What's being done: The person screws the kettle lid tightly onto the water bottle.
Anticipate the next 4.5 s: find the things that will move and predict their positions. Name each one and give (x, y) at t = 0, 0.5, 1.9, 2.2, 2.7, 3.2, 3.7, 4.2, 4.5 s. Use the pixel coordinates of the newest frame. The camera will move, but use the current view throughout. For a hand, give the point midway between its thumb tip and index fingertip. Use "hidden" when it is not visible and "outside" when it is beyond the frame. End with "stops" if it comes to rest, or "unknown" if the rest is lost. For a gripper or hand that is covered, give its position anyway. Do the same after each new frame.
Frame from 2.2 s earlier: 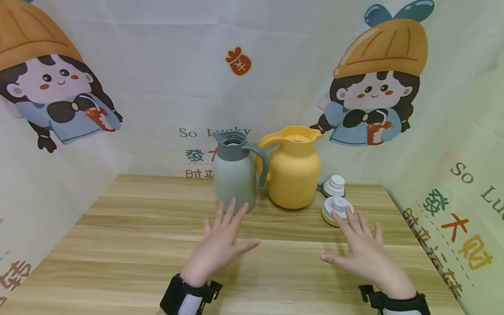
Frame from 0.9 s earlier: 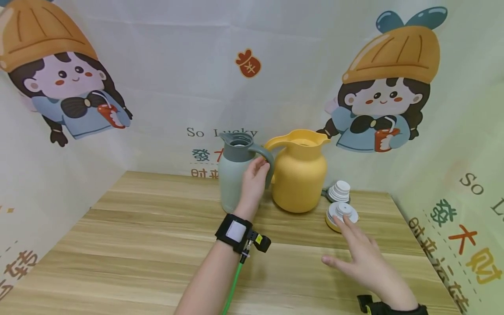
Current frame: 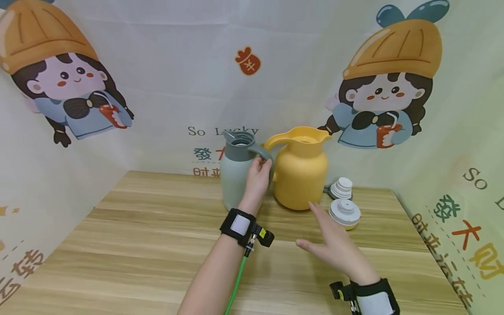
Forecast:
green thermos kettle: (241, 173) (241, 177) (248, 186) (249, 188) (259, 192) (267, 196) (280, 216) (285, 236) (287, 241)
left hand: (262, 158) (255, 165) (239, 181) (242, 183) (254, 188) (263, 194) (278, 215) (283, 238) (285, 244)
right hand: (293, 215) (279, 199) (254, 201) (254, 201) (262, 202) (270, 208) (280, 224) (285, 245) (287, 250)

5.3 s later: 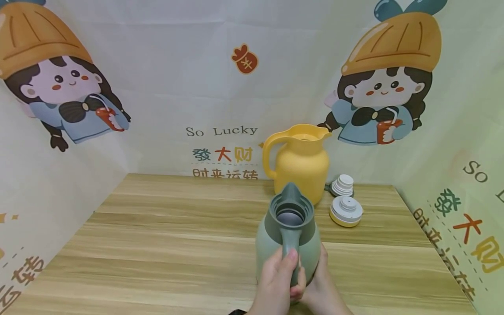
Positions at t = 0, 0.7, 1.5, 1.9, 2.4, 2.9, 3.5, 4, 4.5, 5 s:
right hand: (289, 254) (289, 255) (294, 255) (315, 229) (332, 172) (332, 164) (325, 175) (328, 174) (328, 179) (332, 179)

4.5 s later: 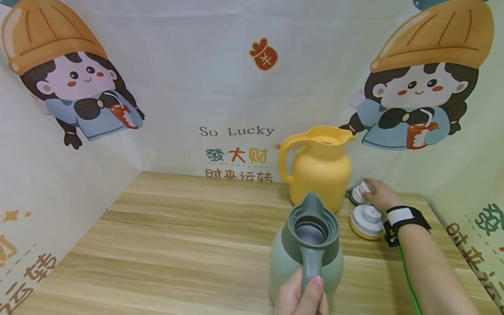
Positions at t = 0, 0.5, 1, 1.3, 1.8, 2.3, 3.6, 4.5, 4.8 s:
gray-green kettle lid with white stopper: (360, 193) (362, 194) (369, 177) (367, 173) (373, 169) (374, 173) (368, 187) (325, 213) (320, 216)
right hand: (348, 184) (352, 185) (362, 173) (358, 169) (361, 168) (364, 161) (362, 175) (314, 207) (311, 209)

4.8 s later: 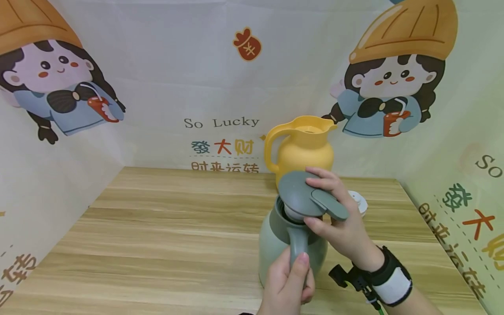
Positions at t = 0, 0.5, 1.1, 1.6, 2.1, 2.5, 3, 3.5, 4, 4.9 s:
gray-green kettle lid with white stopper: (302, 195) (299, 200) (296, 202) (297, 201) (296, 202) stops
right hand: (295, 195) (291, 201) (290, 203) (310, 200) (310, 203) (303, 210) (291, 214) (287, 216) (277, 210) (271, 204)

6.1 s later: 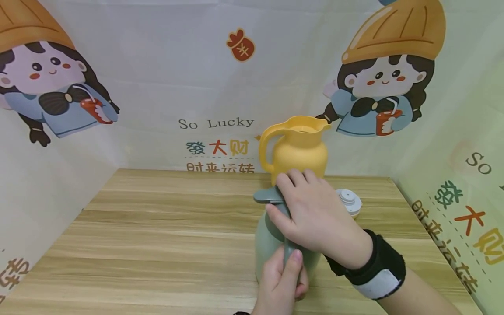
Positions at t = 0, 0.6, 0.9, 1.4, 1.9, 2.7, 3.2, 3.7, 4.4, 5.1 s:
right hand: (268, 196) (267, 199) (266, 201) (265, 198) (264, 194) (267, 192) (259, 200) (259, 205) (258, 199) (262, 190)

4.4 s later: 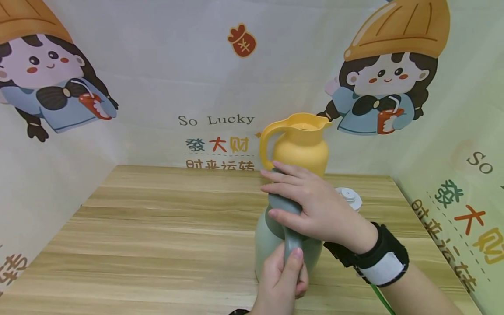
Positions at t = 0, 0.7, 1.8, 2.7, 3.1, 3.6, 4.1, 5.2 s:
right hand: (258, 198) (263, 188) (267, 194) (273, 200) (279, 199) (278, 199) (276, 199) (281, 193)

